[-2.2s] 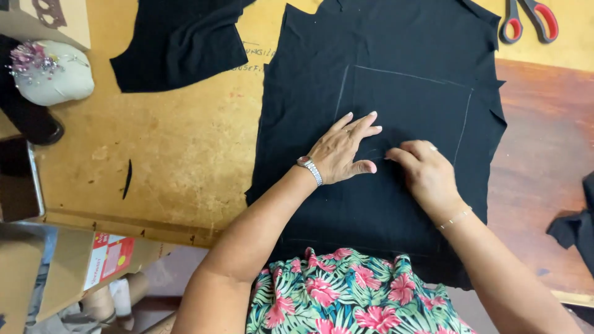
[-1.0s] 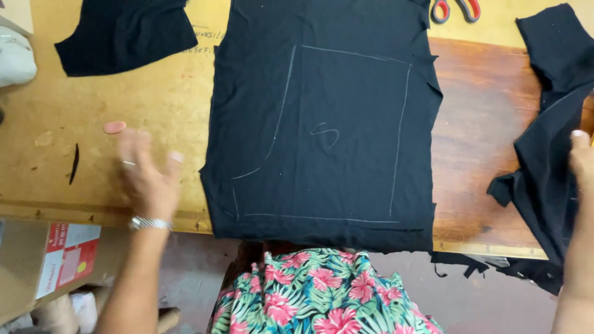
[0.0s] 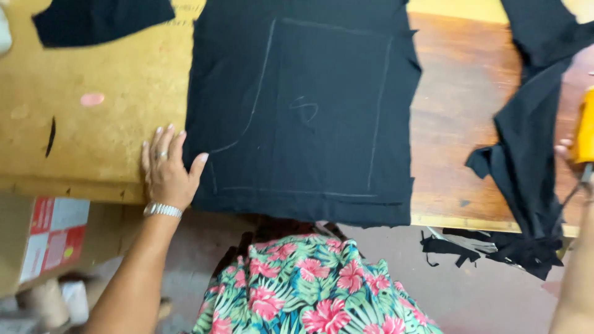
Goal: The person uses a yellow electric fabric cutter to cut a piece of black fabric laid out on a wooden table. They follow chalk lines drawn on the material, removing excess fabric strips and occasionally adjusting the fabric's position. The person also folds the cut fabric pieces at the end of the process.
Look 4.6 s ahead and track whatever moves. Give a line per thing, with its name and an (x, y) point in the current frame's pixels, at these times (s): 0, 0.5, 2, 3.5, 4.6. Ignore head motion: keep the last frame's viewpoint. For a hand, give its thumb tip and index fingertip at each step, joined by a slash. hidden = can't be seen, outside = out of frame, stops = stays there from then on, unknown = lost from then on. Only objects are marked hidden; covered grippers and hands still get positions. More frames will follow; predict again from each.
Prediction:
yellow electric fabric cutter: hidden outside (422, 135) (417, 275) (358, 298)
left hand: (207, 155)/(184, 133) (198, 158)/(178, 140) (457, 154)/(416, 124) (299, 221)/(310, 206) (321, 226)/(316, 216)

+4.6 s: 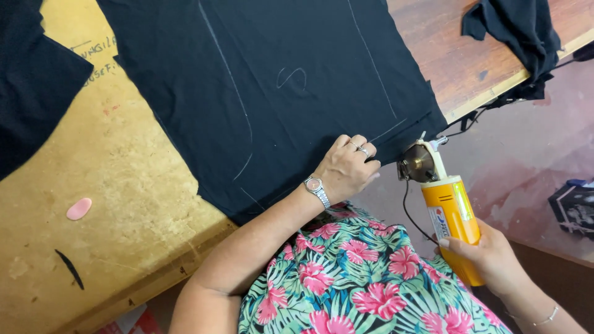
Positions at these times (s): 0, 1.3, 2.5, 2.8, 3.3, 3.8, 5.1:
yellow electric fabric cutter: (447, 212) (444, 166) (415, 91) (404, 63) (383, 12) outside outside
left hand: (379, 173)/(370, 167) (366, 141)/(366, 106) (365, 149)/(361, 109) stops
right hand: (443, 239)/(445, 225) (439, 191)/(451, 183) (410, 110)/(424, 108) (399, 84)/(413, 80) (378, 29)/(391, 32) outside outside

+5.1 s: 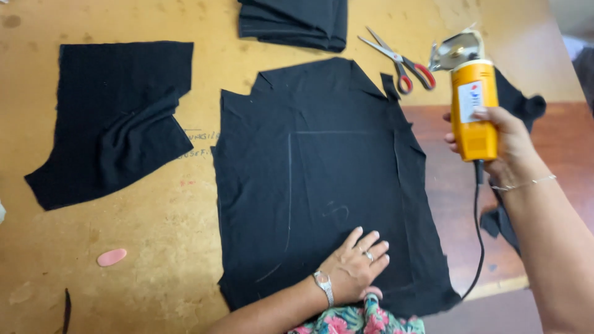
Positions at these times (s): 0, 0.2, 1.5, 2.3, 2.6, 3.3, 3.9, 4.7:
yellow electric fabric cutter: (471, 98) (533, 184) outside (498, 285) outside outside outside outside
long jagged black fabric strip: (422, 209) (422, 209) (515, 207) (471, 90) stops
left hand: (380, 298)/(388, 259) (380, 296)/(387, 259) (519, 254)/(527, 230) outside outside outside outside outside
right hand: (477, 117)/(461, 105) (557, 213)/(493, 184) outside/(575, 297) (529, 315)/(497, 290) outside outside outside outside

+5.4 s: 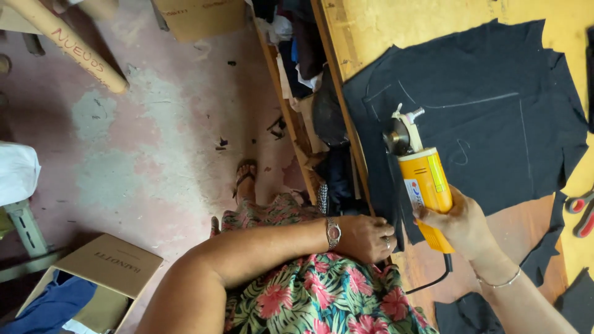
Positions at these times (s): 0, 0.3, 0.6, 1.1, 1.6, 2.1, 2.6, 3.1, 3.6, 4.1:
yellow electric fabric cutter: (423, 181) (407, 142) (383, 64) (560, 2) (506, 73) (429, 87) (378, 119) (371, 129) (370, 129) (371, 116)
narrow black fabric strip: (379, 172) (379, 172) (361, 132) outside outside (352, 2) stops
left hand: (394, 248)/(383, 244) (386, 241)/(369, 240) (378, 228)/(365, 229) outside outside (375, 20)/(378, 23) (366, 68)/(362, 72) (362, 78)/(359, 82) (362, 79)/(359, 83) (361, 74)/(358, 78)
right hand: (416, 209)/(425, 196) (398, 168)/(410, 155) (377, 98)/(381, 88) (580, 33)/(510, 38) (513, 77)/(485, 84) (428, 89)/(421, 98) (373, 114)/(375, 127) (363, 122)/(372, 137) (361, 122)/(369, 137) (362, 110)/(372, 124)

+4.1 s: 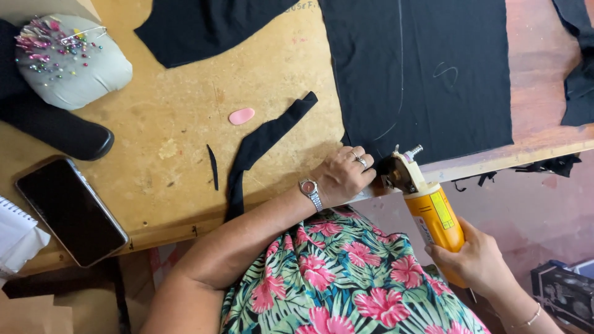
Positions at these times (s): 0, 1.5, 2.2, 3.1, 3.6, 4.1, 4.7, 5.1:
yellow electric fabric cutter: (429, 215) (442, 217) (476, 226) (555, 53) outside outside outside outside
left hand: (361, 159)/(363, 174) (352, 109)/(357, 115) (346, 70)/(352, 77) (454, 103)/(443, 63) (489, 45)/(463, 7) (494, 44)/(470, 2) stops
right hand: (427, 247)/(439, 225) (444, 248)/(447, 230) (479, 244)/(472, 241) unknown

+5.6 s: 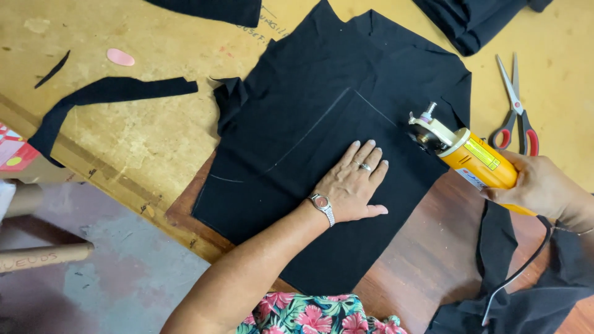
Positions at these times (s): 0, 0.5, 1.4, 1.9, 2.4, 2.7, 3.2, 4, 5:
yellow electric fabric cutter: (471, 158) (432, 123) (379, 36) (473, 191) outside outside outside outside (494, 330)
narrow black fabric strip: (102, 90) (102, 90) (102, 90) (102, 90) (102, 90) (102, 90) (121, 64) (474, 205) (474, 205)
wide black fabric offcut: hidden hidden (357, 50) (400, 71) outside (165, 83) (157, 71) (574, 285) hidden
left hand: (385, 211)/(387, 162) (385, 211)/(386, 160) (384, 210)/(385, 160) (409, 112)/(413, 69) outside (145, 122)/(135, 121) (133, 84)/(142, 62) (349, 164)/(347, 138) (200, 129)/(209, 122)
right hand: (483, 193)/(482, 159) (444, 157)/(446, 131) (386, 61)/(375, 53) unknown

